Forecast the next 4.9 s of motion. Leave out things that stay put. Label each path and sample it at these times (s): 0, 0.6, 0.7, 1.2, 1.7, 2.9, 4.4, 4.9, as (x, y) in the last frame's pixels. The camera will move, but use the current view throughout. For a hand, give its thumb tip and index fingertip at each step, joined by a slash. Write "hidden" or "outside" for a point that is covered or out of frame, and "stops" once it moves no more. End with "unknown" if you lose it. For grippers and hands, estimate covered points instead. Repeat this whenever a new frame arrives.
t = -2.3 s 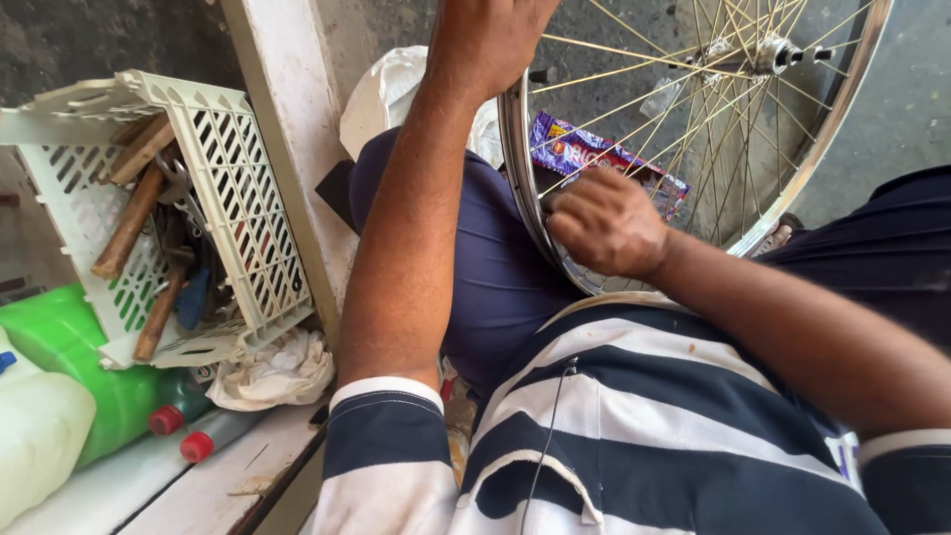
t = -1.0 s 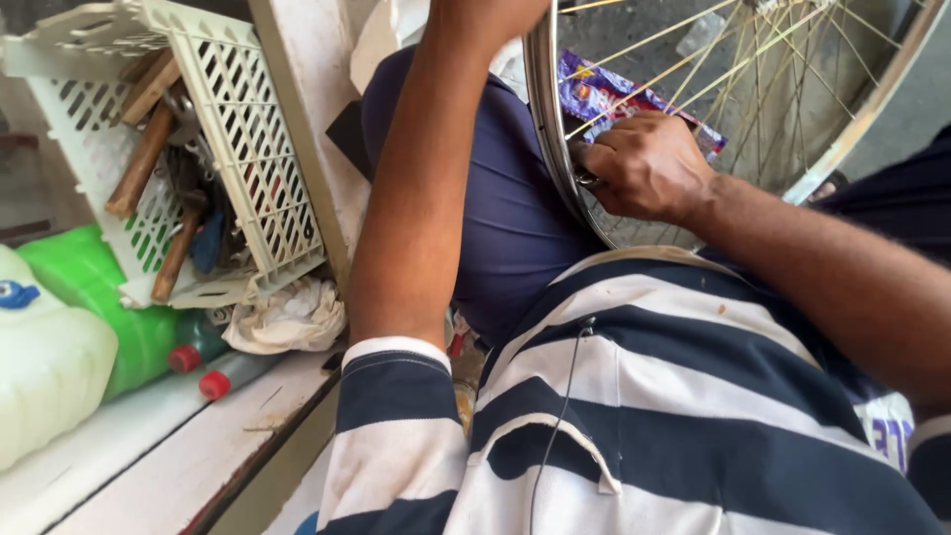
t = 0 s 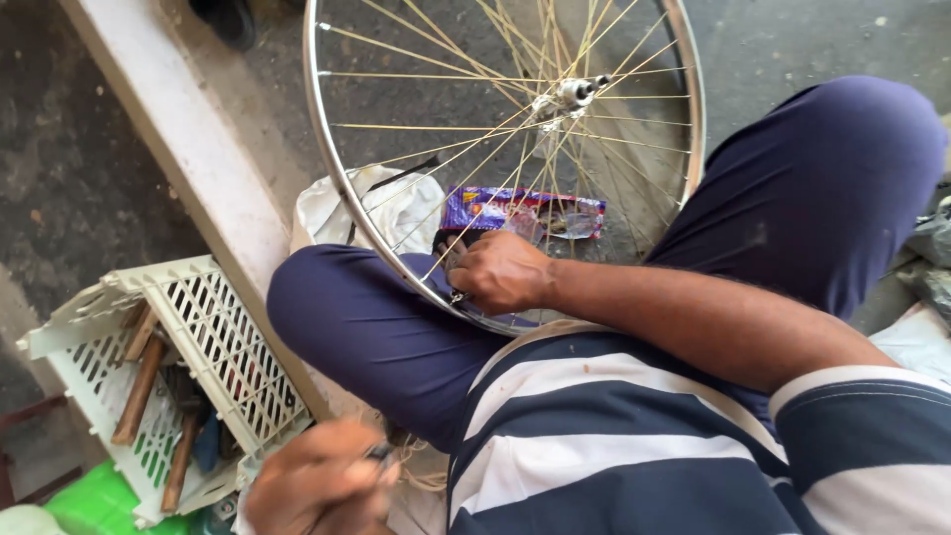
silver spoked bicycle wheel: (538, 107) (546, 115) (547, 114) (543, 116) (547, 116) (532, 133) (509, 131) (514, 128)
small round metal spoke wrench: (458, 294) (460, 298) (460, 299) (458, 302) (462, 300) (422, 253) (454, 280) (462, 290)
left hand: (407, 460)/(394, 426) (384, 443)/(349, 408) (386, 443)/(349, 406) (389, 414)/(344, 375) (382, 374)/(325, 334) (382, 141)/(350, 90) (346, 128)/(343, 128) (297, 114)/(351, 125)
right hand: (476, 294)/(475, 285) (478, 296)/(477, 288) (479, 296)/(477, 290) (476, 298)/(479, 293) (478, 297)/(481, 291) (415, 258)/(414, 247) (468, 300)/(459, 291) (470, 296)/(462, 280)

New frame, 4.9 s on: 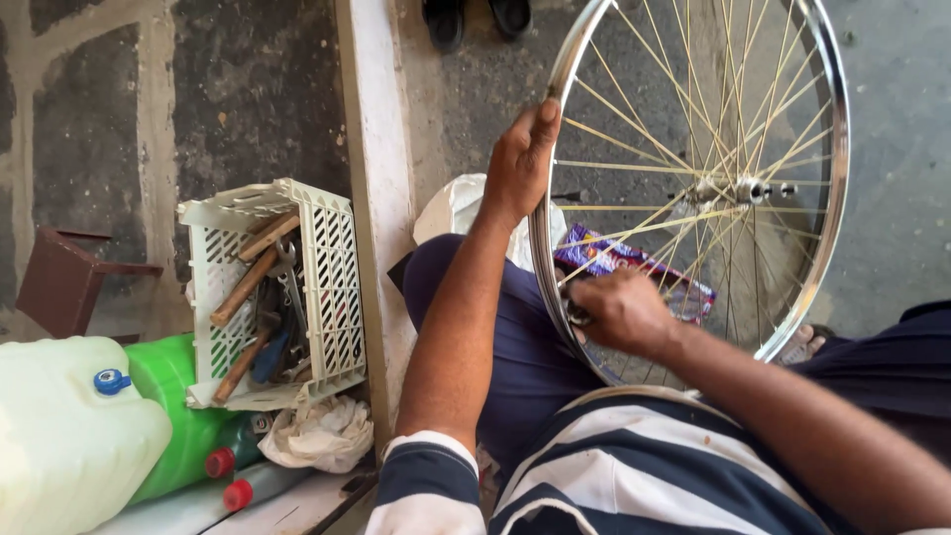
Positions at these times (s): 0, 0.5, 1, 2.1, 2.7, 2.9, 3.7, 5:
small round metal spoke wrench: (576, 312) (588, 317) (573, 318) (580, 316) (581, 318) (581, 326) (589, 324) (589, 326)
left hand: (544, 112)/(558, 138) (585, 138)/(564, 139) (577, 137)/(563, 149) unknown
right hand: (581, 320)/(580, 303) (582, 328)/(582, 307) (575, 332)/(577, 312) (583, 340)/(580, 316) (583, 335)/(575, 320) (580, 335)/(581, 323) (597, 351)/(586, 323) (593, 330)/(603, 321)

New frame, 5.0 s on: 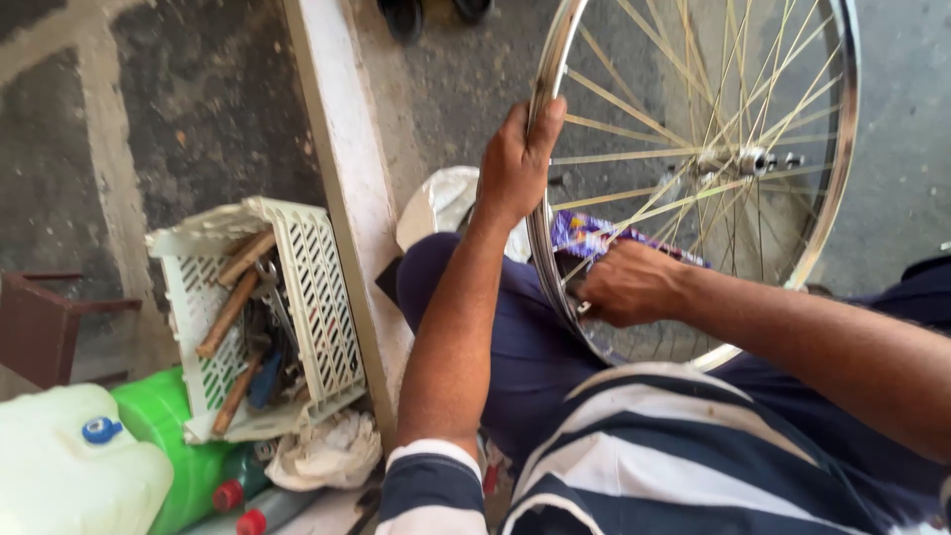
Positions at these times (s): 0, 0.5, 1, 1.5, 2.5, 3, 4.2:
silver spoked bicycle wheel: (710, 160) (706, 165) (704, 161) (708, 164) (686, 162) (682, 161) (680, 157)
small round metal spoke wrench: (584, 305) (586, 303) (585, 304) hidden hidden (585, 211) (563, 287)
left hand: (557, 101)/(555, 123) (557, 108)/(562, 118) (573, 176)/(527, 137) (555, 152)/(530, 107) (556, 121)/(528, 56) (549, 125)/(508, 49) (544, 117)/(529, 107)
right hand: (588, 308)/(597, 298) (590, 329)/(585, 303) (592, 309)/(591, 302) (580, 236)/(547, 233) (549, 199)/(540, 202) (578, 202)/(580, 204) (570, 284)/(564, 276)

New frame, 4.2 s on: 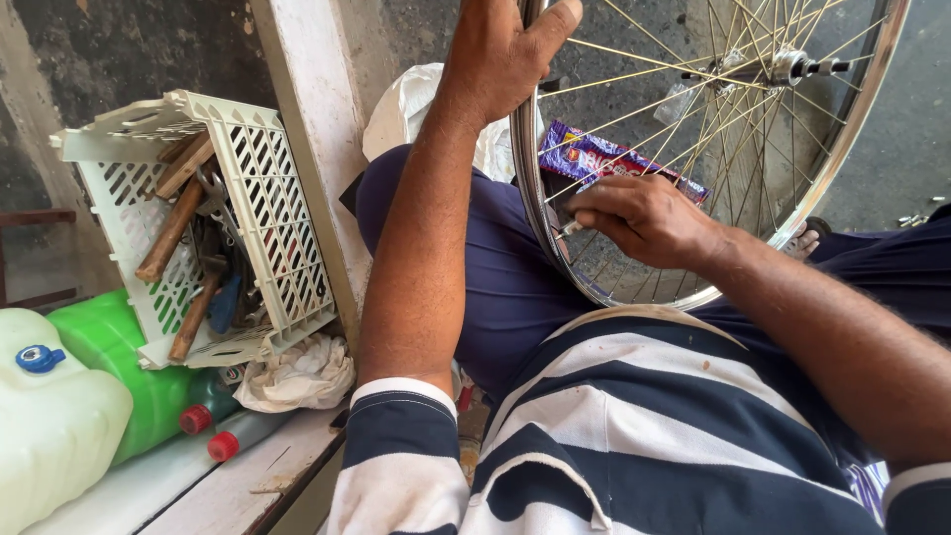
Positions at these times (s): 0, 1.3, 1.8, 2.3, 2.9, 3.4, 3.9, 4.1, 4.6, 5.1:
silver spoked bicycle wheel: (733, 71) hidden hidden (748, 73) (750, 65) (747, 68) (752, 71) (762, 70) (770, 58) (715, 72)
small round metal spoke wrench: (572, 226) (576, 233) (574, 244) (581, 231) (574, 239) (575, 232) (584, 228) (588, 230) (597, 213) (608, 190)
right hand: (580, 222)/(574, 213) (583, 236)/(583, 217) (581, 239)/(586, 231) (577, 251)/(566, 227) (581, 229)/(567, 211) (582, 238)/(585, 221) (586, 253)/(569, 225) (586, 253)/(569, 221) (601, 241)/(593, 220) (600, 213)/(609, 191)

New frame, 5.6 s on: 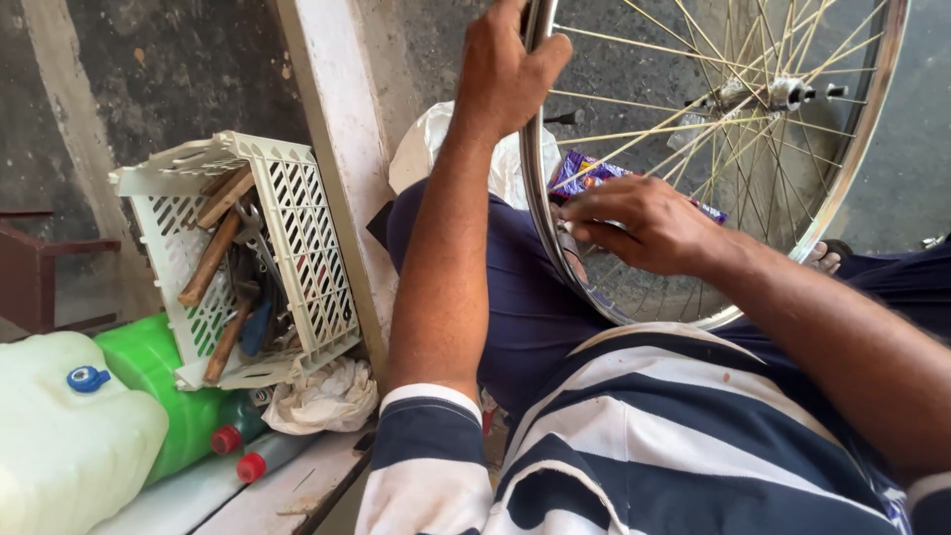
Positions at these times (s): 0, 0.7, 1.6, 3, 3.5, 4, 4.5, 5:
small round metal spoke wrench: (566, 220) (579, 223) (578, 236) (565, 237) (582, 233) (576, 231) (573, 239) (579, 241)
left hand: (557, 40)/(543, 31) (562, 48)/outside (568, 43)/outside (575, 31)/(550, 38) (585, 33)/(558, 37) (584, 36)/(555, 26) (581, 35)/(552, 31) (586, 27)/(556, 26)
right hand: (579, 238)/(569, 219) (587, 248)/(575, 215) (573, 253)/(574, 233) (576, 234)/(578, 217) (580, 256)/(588, 234) (582, 249)/(565, 227) (573, 257)/(583, 235) (583, 255)/(576, 231)

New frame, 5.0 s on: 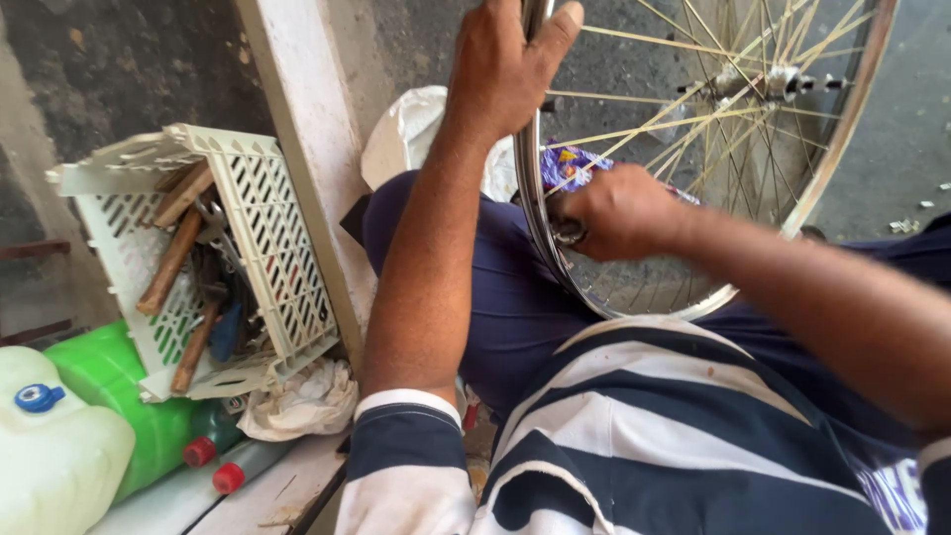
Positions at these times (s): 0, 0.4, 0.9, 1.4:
silver spoked bicycle wheel: (728, 86) (736, 81) (746, 69) (739, 73)
left hand: (574, 4)/(541, 3) (577, 4)/outside (577, 128)/(517, 61) (566, 66)/outside
right hand: (572, 244)/(564, 219) (560, 239)/(574, 211) (589, 235)/(581, 230) (574, 191)/(558, 182)

